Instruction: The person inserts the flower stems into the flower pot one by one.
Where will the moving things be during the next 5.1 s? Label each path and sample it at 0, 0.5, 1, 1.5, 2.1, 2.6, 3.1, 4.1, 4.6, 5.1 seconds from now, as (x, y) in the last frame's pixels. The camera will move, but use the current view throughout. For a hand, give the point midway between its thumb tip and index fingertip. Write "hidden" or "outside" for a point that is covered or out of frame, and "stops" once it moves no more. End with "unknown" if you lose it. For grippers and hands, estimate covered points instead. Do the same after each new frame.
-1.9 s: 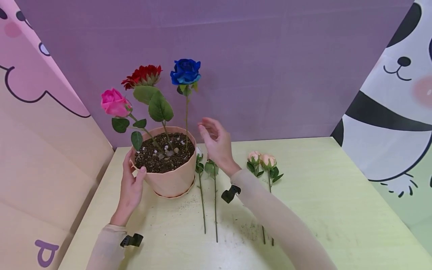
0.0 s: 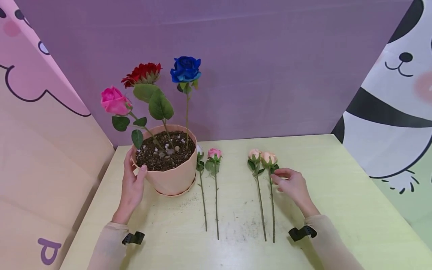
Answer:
peach rose: (271, 178) (271, 179) (271, 179) (271, 179) (273, 177) (275, 167) (276, 153) (264, 126) (256, 117) (245, 106)
right hand: (278, 172) (276, 180) (275, 182) (275, 182) (278, 178) (279, 168) (280, 153) (266, 133) (257, 125) (245, 116)

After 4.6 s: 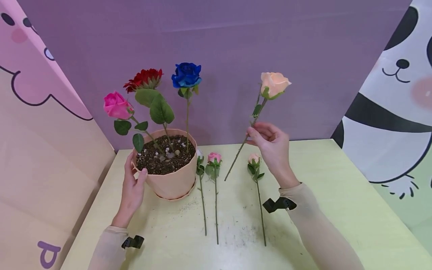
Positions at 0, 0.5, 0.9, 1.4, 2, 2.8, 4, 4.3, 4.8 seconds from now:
peach rose: (255, 121) (244, 110) (228, 105) (217, 102) (183, 108) (174, 117) stops
right hand: (256, 129) (244, 120) (230, 117) (220, 113) (191, 120) (187, 137) (183, 136) (187, 135) (199, 131)

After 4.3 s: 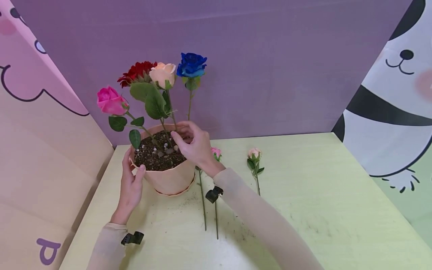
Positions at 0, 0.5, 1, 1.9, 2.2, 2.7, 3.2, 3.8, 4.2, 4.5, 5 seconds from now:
peach rose: (257, 176) (257, 176) (257, 176) (257, 176) (257, 176) (259, 179) (259, 179) (261, 179) (263, 173) (264, 170) (263, 168)
right hand: (185, 130) (197, 127) (217, 129) (251, 150) (258, 162) (260, 174) (263, 178) (264, 176) (265, 168) (266, 165) (266, 162)

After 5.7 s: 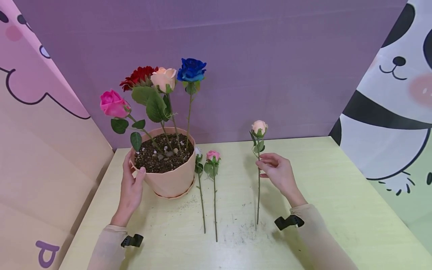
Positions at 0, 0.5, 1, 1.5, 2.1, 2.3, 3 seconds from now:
peach rose: (259, 158) (255, 150) (250, 139) (243, 124) (224, 103) (218, 93) (188, 106)
right hand: (264, 159) (260, 152) (255, 143) (249, 131) (229, 109) (222, 102) (197, 114)

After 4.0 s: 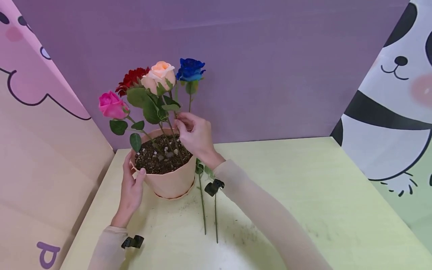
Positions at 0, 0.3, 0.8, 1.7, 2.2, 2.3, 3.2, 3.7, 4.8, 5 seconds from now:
light pink rose: (213, 175) (213, 175) (213, 175) (213, 175) (213, 175) (213, 175) (215, 180) (216, 180) (218, 160) (219, 153)
right hand: (186, 121) (190, 120) (191, 123) (210, 135) (225, 157) (226, 164) (222, 175) (222, 175) (225, 155) (226, 149)

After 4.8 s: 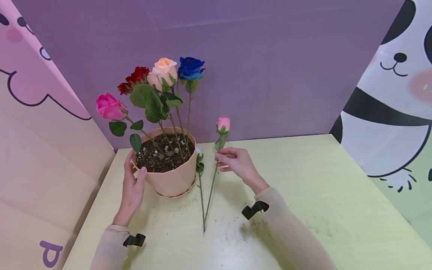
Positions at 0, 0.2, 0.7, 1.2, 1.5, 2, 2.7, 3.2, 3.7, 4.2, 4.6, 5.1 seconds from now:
light pink rose: (218, 158) (219, 151) (214, 120) (191, 97) (172, 107) (160, 123) (158, 122) stops
right hand: (224, 154) (225, 147) (222, 119) (201, 97) (183, 106) (169, 126) (167, 129) (167, 130) (175, 129) (188, 128) (198, 134) (209, 145)

